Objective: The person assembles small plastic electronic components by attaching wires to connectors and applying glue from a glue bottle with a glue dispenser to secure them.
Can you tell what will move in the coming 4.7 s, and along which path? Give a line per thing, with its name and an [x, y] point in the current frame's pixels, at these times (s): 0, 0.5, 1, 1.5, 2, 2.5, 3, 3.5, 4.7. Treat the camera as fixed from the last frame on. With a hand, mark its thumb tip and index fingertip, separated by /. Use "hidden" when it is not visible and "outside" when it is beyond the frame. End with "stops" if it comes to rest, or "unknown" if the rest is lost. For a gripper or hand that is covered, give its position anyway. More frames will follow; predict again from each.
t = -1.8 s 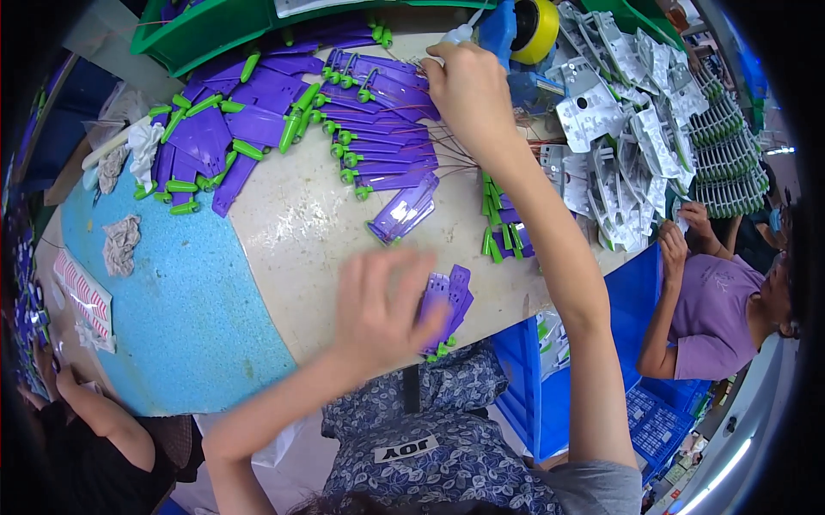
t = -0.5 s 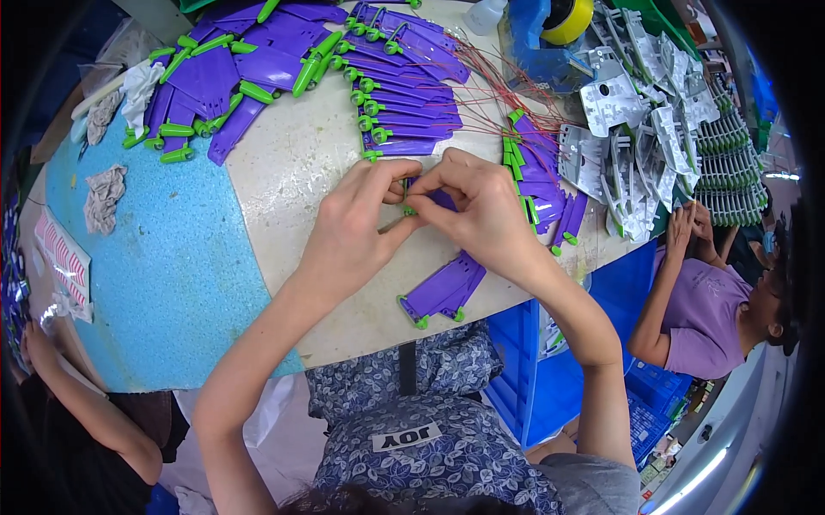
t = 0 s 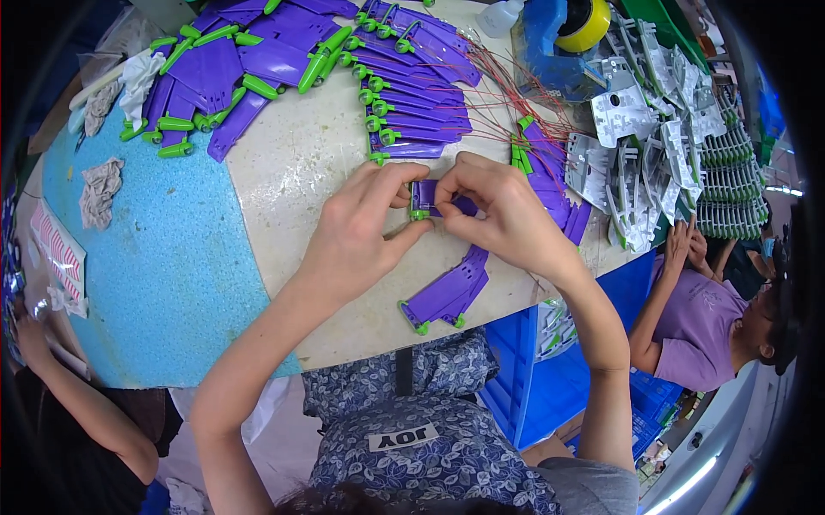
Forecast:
purple plastic wing with green tip: [433, 200] [436, 197] [419, 202] [432, 192] [436, 176] [440, 174] [446, 176] [437, 173] [434, 147]
left hand: [418, 226]/[420, 171] [422, 224]/[422, 171] [420, 222]/[417, 178] [419, 223]/[416, 195] [422, 226]/[402, 210] [420, 228]/[400, 209] [419, 227]/[434, 186] [421, 217]/[433, 140] [426, 167]/[431, 104]
right hand: [442, 213]/[446, 200] [448, 202]/[447, 192] [436, 204]/[438, 190] [439, 211]/[430, 200] [448, 184]/[453, 182] [458, 195]/[452, 190] [601, 64]/[600, 77] [479, 203]/[461, 197] [459, 155]/[470, 156]

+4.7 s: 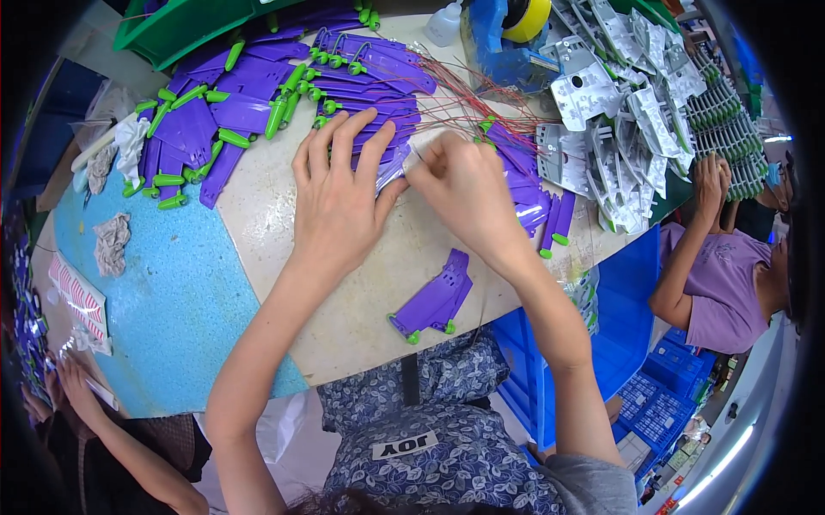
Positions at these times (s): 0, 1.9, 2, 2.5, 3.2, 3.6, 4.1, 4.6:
purple plastic wing with green tip: [427, 305] [406, 199] [406, 201] [407, 195] [380, 182] stops
purple plastic wing with green tip: [458, 290] [458, 290] [458, 290] [458, 290] [384, 220] [390, 249] [401, 222] [409, 215]
left hand: [397, 185]/[388, 126] [397, 254]/[382, 237] [397, 254]/[379, 238] [401, 248]/[398, 208] [379, 262]/[384, 236] [398, 264]/[379, 203] [398, 265]/[373, 258] [396, 273]/[375, 256]
right hand: [424, 169]/[437, 168] [533, 64]/[530, 80] [527, 77]/[527, 91] [411, 227]/[398, 218] [471, 167]/[463, 132] [402, 249]/[399, 236] [418, 218]/[425, 217] [543, 40]/[532, 54]

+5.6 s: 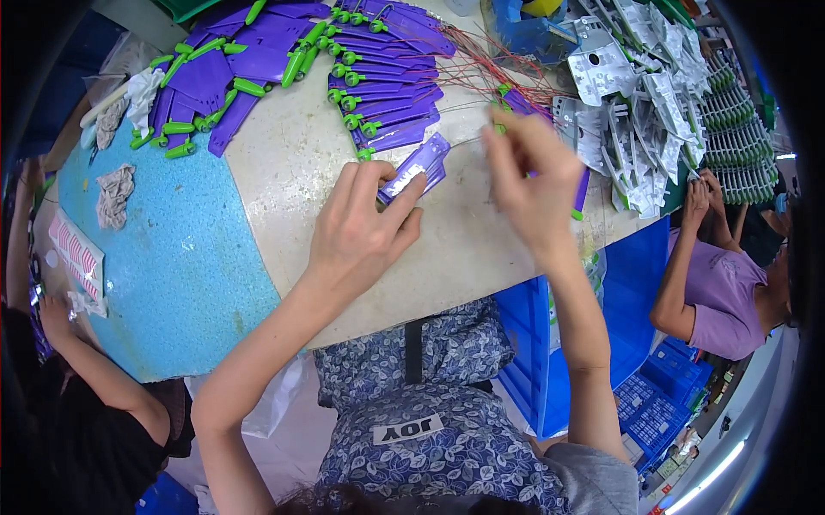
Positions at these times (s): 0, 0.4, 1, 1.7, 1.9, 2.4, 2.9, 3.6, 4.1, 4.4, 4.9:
white glue bottle: [462, 4] outside [489, 62] [498, 117] [482, 107] [503, 110] [534, 117] [497, 119] [501, 123] [515, 132] [514, 136]
purple plastic wing with green tip: [416, 169] [409, 188] [409, 188] hidden hidden hidden hidden hidden hidden hidden hidden
stack of wired purple wings: [388, 75] [401, 60] [420, 148] [421, 225] stops
purple plastic wing with green tip: hidden hidden [388, 55] [363, 86] [358, 83] [360, 86] [362, 36] stops
purple plastic wing with green tip: hidden hidden hidden [381, 131] [381, 131] [381, 131] [381, 131] [369, 99] [359, 77] stops
purple plastic wing with green tip: hidden hidden hidden [394, 123] [394, 123] [394, 123] [394, 123] [394, 123] [376, 109] [380, 110] [366, 90]
purple plastic wing with green tip: hidden hidden hidden hidden hidden hidden hidden [377, 149] [377, 149] [377, 149] [372, 129]
left hand: [409, 220]/[411, 183] [426, 88]/[401, 31] [411, 114]/[377, 65] [345, 123]/[340, 67] [348, 123]/[337, 59] [345, 128]/[340, 63] [355, 174]/[366, 128] [342, 128]/[340, 89] [353, 146]/[346, 114] [348, 142]/[345, 107] [347, 165]/[349, 126]
right hand: [474, 145]/[476, 129] outside [475, 50]/[473, 21] [463, 109]/[474, 107] [446, 101]/[456, 100] [471, 99]/[479, 98] [515, 103]/[513, 110] [463, 109]/[476, 111] [466, 111]/[479, 113] [476, 120]/[490, 121] [481, 124]/[488, 124]

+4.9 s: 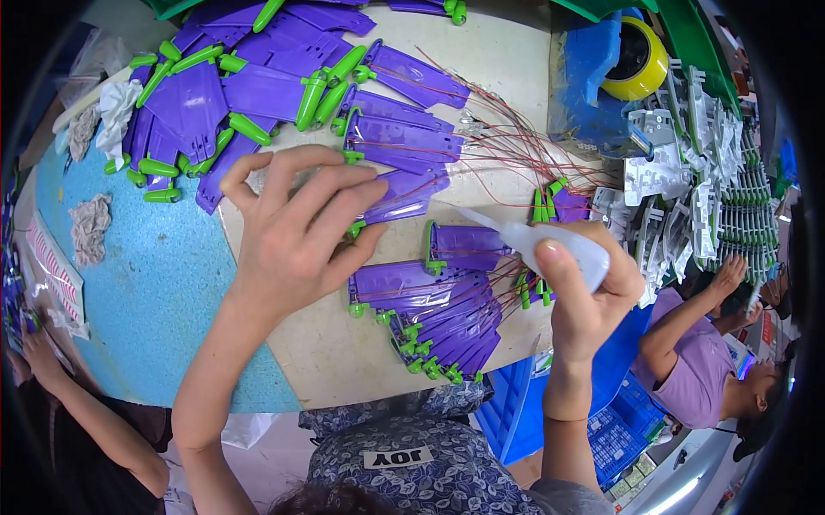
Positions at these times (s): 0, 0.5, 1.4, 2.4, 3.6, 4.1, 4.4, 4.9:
white glue bottle: [562, 254] [542, 251] [537, 238] [515, 264] [555, 295] [549, 285] [571, 292] [547, 296]
purple plastic wing with green tip: [402, 194] [399, 194] [401, 143] hidden hidden hidden hidden hidden
purple plastic wing with green tip: [467, 246] [467, 246] [402, 205] [371, 166] hidden hidden hidden hidden
purple plastic wing with green tip: hidden hidden [403, 263] [398, 226] [379, 173] stops
purple plastic wing with green tip: hidden hidden hidden [406, 259] [400, 227] [401, 231] [394, 226] [394, 226]
purple plastic wing with green tip: hidden hidden hidden hidden hidden hidden [445, 282] [405, 251]
left hand: [364, 227]/[376, 188] [364, 222]/[375, 172] [360, 228]/[363, 193] [362, 256]/[359, 213] [359, 263]/[345, 259] [354, 255]/[357, 233] [398, 323]/[404, 300] [368, 275]/[369, 248]
right hand: [536, 242]/[540, 235] [508, 238]/[525, 231] [498, 228]/[518, 222] [477, 258]/[494, 245] [530, 287]/[538, 274] [511, 278]/[529, 269] [547, 279]/[552, 274] [508, 285]/[526, 272]

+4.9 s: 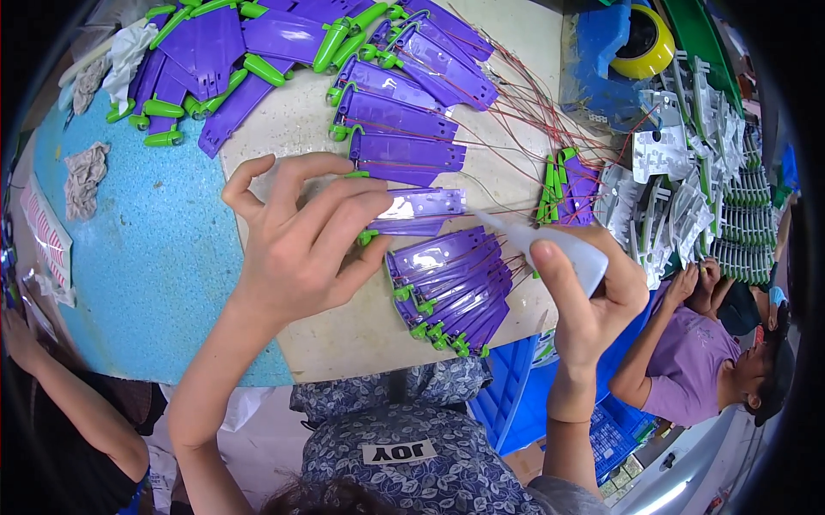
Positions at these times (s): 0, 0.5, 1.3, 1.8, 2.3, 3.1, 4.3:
white glue bottle: [565, 257] [559, 280] [562, 290] [537, 285] [534, 282] [538, 305] [559, 318]
purple plastic wing with green tip: [415, 209] [404, 175] hidden hidden hidden hidden hidden
purple plastic wing with green tip: [436, 254] [421, 229] [412, 171] hidden hidden hidden hidden
purple plastic wing with green tip: hidden [450, 266] [421, 233] [419, 230] [403, 197] hidden hidden
purple plastic wing with green tip: hidden hidden hidden [433, 280] [428, 255] [431, 248] hidden
left hand: [373, 234]/[378, 200] [370, 249]/[371, 230] [380, 254]/[379, 234] [382, 253]/[385, 225] [385, 273]/[384, 250] [375, 262]/[386, 243] [391, 289]/[385, 278]
right hand: [525, 244]/[543, 232] [519, 270]/[537, 260] [531, 277]/[544, 266] [505, 278]/[523, 273] [502, 278]/[520, 268] [504, 299]/[524, 286] [528, 311]/[543, 299]

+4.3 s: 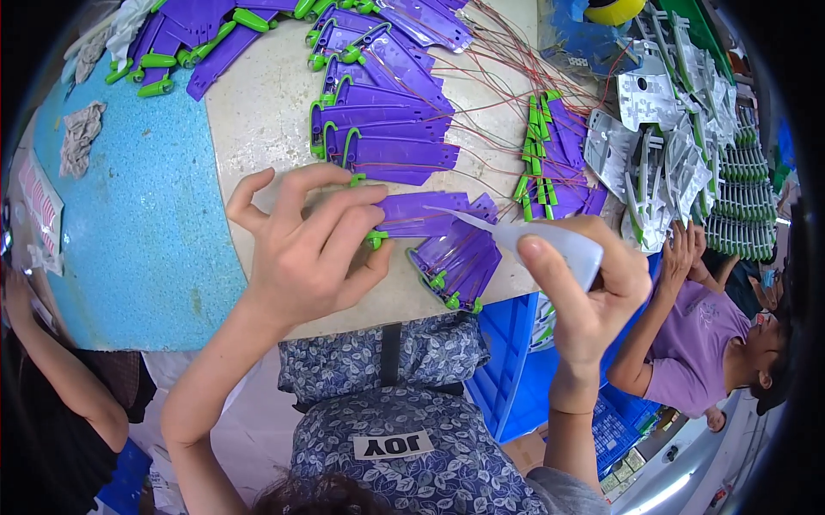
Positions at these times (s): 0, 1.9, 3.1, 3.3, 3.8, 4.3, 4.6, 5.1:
white glue bottle: [557, 252] [560, 268] [596, 306] [552, 309] [534, 313] [502, 314] [514, 314] [473, 280]
purple plastic wing with green tip: hidden hidden [462, 261] [431, 265] [428, 269] stops
purple plastic wing with green tip: hidden [427, 227] [381, 190] stops
purple plastic wing with green tip: hidden hidden [426, 247] [393, 227] stops
left hand: [374, 239]/[366, 222] [383, 245]/[389, 223] [440, 336]/[424, 298] [392, 290]/[385, 279] [391, 290]/[388, 278] [259, 263]/[257, 238] [262, 258]/[263, 234] [268, 261]/[274, 236]
right hand: [520, 244]/[537, 233] [528, 257]/[548, 255] [569, 291]/[578, 288] [520, 303]/[533, 292] [503, 309]/[524, 303] [463, 314]/[482, 301] [473, 313]/[492, 304] [425, 277]/[452, 264]

